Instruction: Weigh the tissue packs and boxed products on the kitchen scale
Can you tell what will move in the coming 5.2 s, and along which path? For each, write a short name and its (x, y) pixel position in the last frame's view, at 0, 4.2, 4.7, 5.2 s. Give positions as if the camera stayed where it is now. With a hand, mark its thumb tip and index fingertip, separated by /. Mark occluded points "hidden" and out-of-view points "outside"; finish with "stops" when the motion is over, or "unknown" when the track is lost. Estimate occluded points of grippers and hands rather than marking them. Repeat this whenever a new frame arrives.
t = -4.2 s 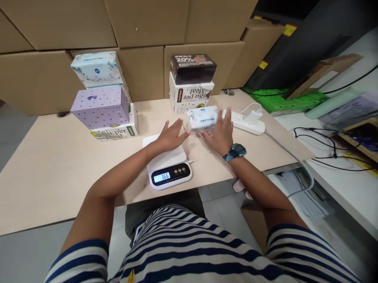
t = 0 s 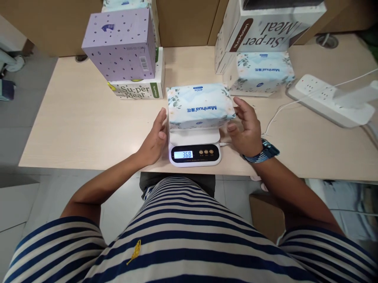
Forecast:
purple dotted box: (120, 45) outside (197, 110) (199, 110)

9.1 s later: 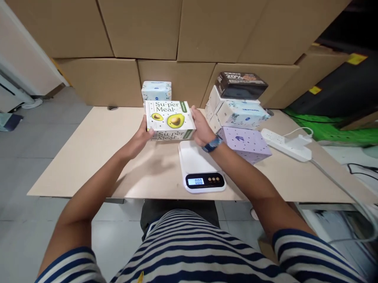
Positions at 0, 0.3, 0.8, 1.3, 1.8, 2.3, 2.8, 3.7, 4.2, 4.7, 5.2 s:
Super Meal avocado box: (169, 120) (207, 138) (209, 145) (210, 145) (210, 145) (210, 145) (210, 145) (210, 145) (214, 143) (276, 136) (272, 129)
left hand: (155, 126)/(155, 103) (190, 166)/(178, 129) (185, 151)/(189, 141) (166, 152)/(171, 145) (162, 151)/(164, 144) (165, 153)/(165, 144) (168, 151)/(168, 138) (165, 153)/(168, 140) (185, 182)/(175, 147) (251, 158)/(233, 123) (248, 155)/(234, 117)
right hand: (191, 99)/(175, 102) (235, 134)/(223, 123) (223, 168)/(236, 152) (241, 172)/(246, 156) (241, 175)/(259, 155) (231, 175)/(251, 154) (236, 177)/(257, 154) (238, 173)/(254, 152) (252, 178)/(250, 148) (308, 158)/(308, 144) (280, 150)/(305, 138)

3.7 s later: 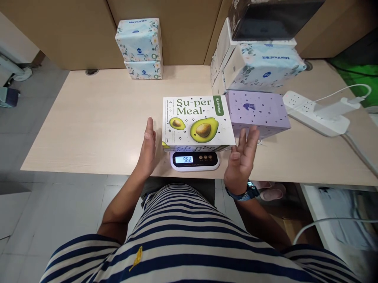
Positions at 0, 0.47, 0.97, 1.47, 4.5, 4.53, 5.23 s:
Super Meal avocado box: (198, 123) (191, 120) (288, 105) (285, 96) (290, 93) stops
blue floral tissue pack: (139, 40) (139, 40) (139, 40) (139, 40) outside hidden (195, 121)
left hand: (140, 132)/(150, 115) (150, 172)/(150, 125) (246, 137)/(232, 87) (246, 132)/(236, 77) outside unknown
right hand: (229, 154)/(255, 128) (237, 167)/(246, 124) (332, 136)/(341, 114) (293, 124)/(340, 104) unknown

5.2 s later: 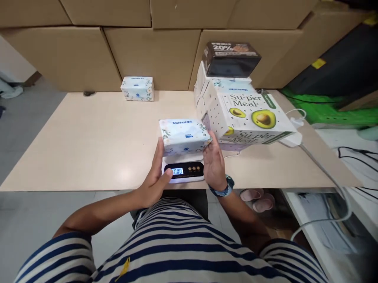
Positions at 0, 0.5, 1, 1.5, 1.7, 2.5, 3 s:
left hand: (173, 171)/(162, 139) (156, 141)/(157, 133) (150, 128)/(153, 117) (153, 131)/(159, 120) (152, 132)/(159, 120) (161, 154)/(160, 121) (165, 156)/(159, 121)
right hand: (217, 143)/(209, 123) (237, 160)/(234, 137) (217, 157)/(209, 153) (210, 156)/(210, 152) (206, 154)/(209, 153) (195, 160)/(212, 149) (195, 159)/(213, 150)

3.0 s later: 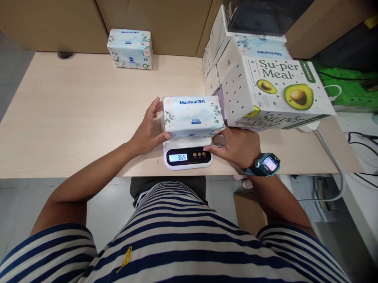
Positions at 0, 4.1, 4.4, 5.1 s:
blue floral tissue pack: (193, 116) (279, 24) stops
blue floral tissue pack: (130, 49) outside hidden (179, 122)
left hand: (167, 143)/(159, 98) outside unknown

